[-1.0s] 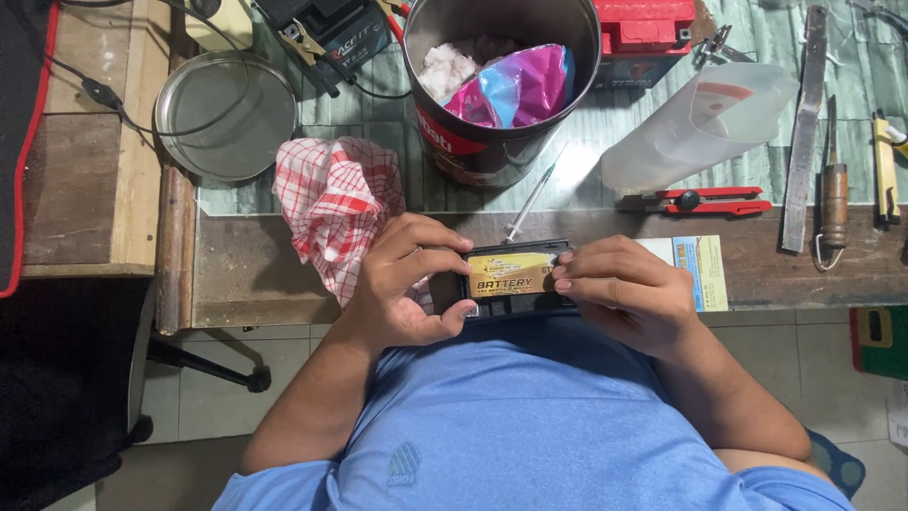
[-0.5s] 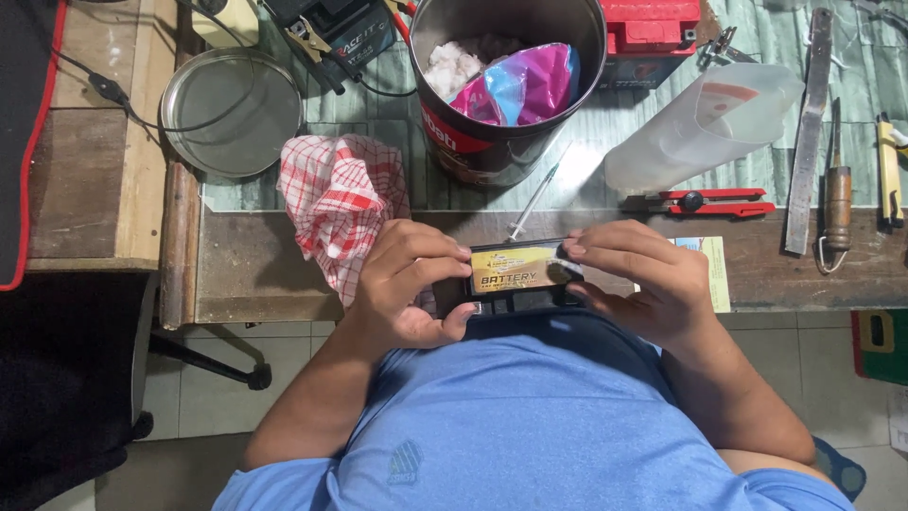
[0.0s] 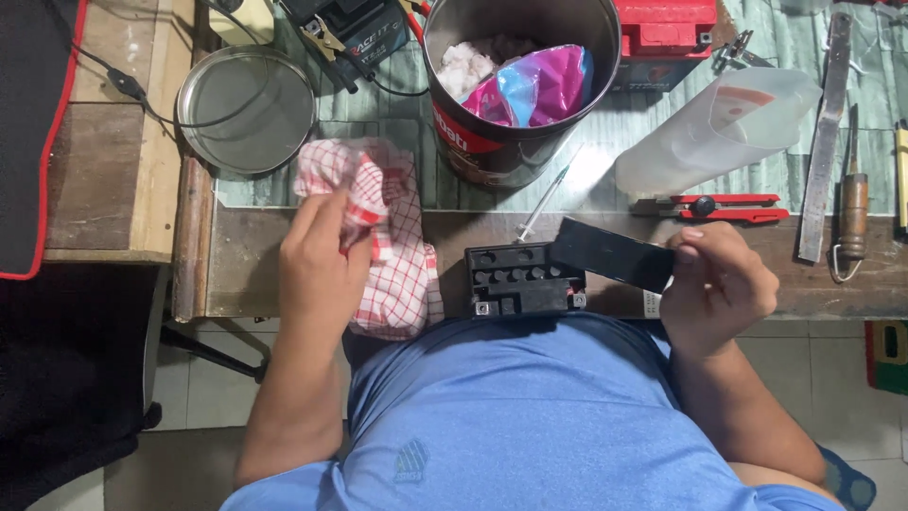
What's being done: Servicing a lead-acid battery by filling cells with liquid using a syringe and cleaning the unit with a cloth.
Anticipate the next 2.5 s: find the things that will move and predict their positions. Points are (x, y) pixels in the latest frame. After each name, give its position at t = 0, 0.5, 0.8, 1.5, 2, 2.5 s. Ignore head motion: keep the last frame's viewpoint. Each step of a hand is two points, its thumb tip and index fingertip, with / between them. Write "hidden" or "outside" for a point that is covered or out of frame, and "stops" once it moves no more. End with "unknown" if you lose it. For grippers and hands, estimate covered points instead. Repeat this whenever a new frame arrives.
red and white checkered cloth: (376, 234) (495, 246) (491, 245) (512, 257) (495, 262) (492, 249)
black battery cover with yellow label: (616, 254) (648, 246) (645, 247) (601, 253) (559, 270) (556, 260)
left hand: (365, 233)/(353, 184) (568, 349)/(582, 256) (552, 325)/(565, 267) (527, 311)/(533, 183) (526, 286)/(521, 218) (495, 263)/(479, 204)
right hand: (691, 244)/(688, 238) (719, 234)/(721, 229) (723, 235)/(722, 229) (659, 260)/(660, 247) (600, 311)/(606, 282) (601, 285)/(600, 277)

